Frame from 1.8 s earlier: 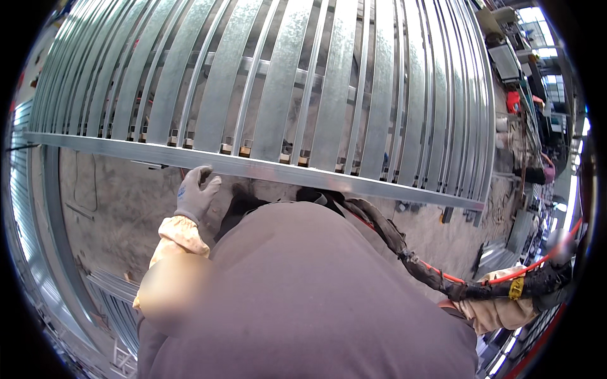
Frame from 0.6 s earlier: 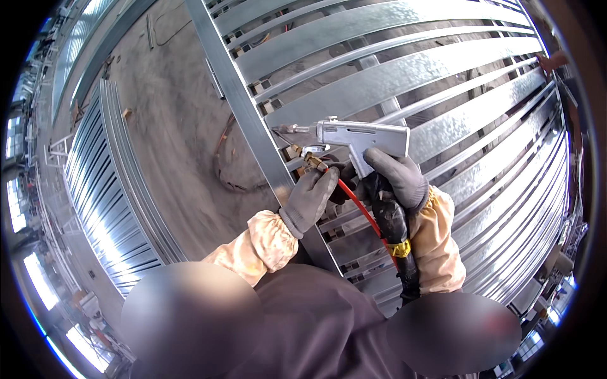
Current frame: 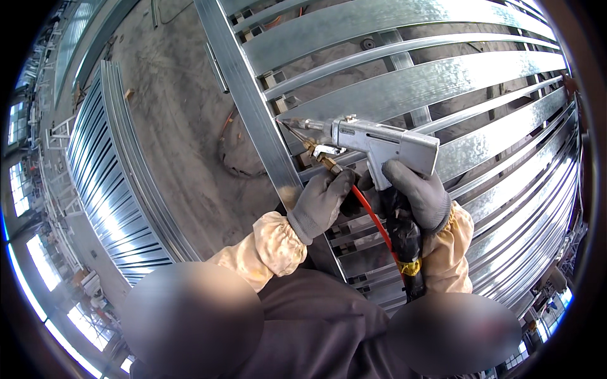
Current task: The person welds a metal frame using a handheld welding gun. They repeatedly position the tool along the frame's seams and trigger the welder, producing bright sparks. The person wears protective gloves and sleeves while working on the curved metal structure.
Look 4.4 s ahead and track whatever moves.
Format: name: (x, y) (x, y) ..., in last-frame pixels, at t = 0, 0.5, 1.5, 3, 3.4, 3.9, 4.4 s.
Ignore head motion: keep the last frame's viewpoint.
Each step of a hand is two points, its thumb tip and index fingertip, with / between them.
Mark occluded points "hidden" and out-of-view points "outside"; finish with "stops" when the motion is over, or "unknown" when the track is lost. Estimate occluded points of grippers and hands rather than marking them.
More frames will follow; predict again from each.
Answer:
silver handheld welding gun with black cable: (379, 145) (379, 145) (377, 147) (377, 152) (378, 154) (380, 157) (381, 159)
left hand: (345, 174)/(350, 185) (346, 176)/(350, 187) (344, 173)/(355, 180) (346, 180)/(353, 190) (343, 182)/(350, 190) (348, 188)/(355, 194) (351, 195)/(357, 193)
right hand: (387, 164)/(377, 154) (385, 167)/(376, 155) (376, 169)/(370, 154) (377, 178)/(371, 164) (378, 180)/(372, 166) (381, 184)/(373, 170) (381, 188)/(373, 167)

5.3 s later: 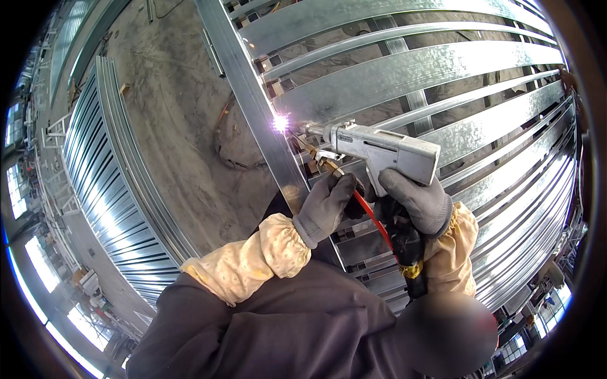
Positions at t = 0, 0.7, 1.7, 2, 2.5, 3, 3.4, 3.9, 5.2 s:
silver handheld welding gun with black cable: (380, 149) (383, 154) (386, 165) (392, 167) (378, 129) (374, 125) (373, 125) (373, 127) (376, 138)
left hand: (349, 179)/(355, 190) (354, 186)/(358, 191) (358, 190)/(364, 199) (359, 190)/(366, 204) (343, 159)/(352, 171) (341, 156)/(350, 167) (341, 154)/(349, 166) (341, 155)/(352, 170) (345, 165)/(353, 179)
right hand: (381, 176)/(373, 161) (384, 182)/(376, 161) (389, 193)/(380, 168) (395, 195)/(386, 167) (378, 153)/(373, 141) (372, 149)/(366, 142) (372, 150)/(365, 144) (373, 151)/(365, 144) (375, 166)/(369, 154)

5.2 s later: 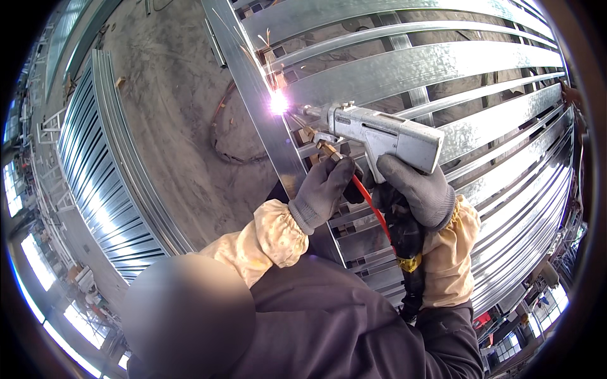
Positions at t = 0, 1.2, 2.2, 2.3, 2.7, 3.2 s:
silver handheld welding gun with black cable: (380, 133) (384, 145) (386, 153) (386, 152) (387, 158) (389, 161)
left hand: (347, 159)/(356, 173) (354, 169)/(362, 188) (358, 178)/(365, 190) (358, 180)/(363, 192) (355, 183)/(364, 198) (356, 185)/(365, 199)
right hand: (381, 160)/(374, 149) (385, 173)/(376, 163) (387, 181)/(378, 172) unknown

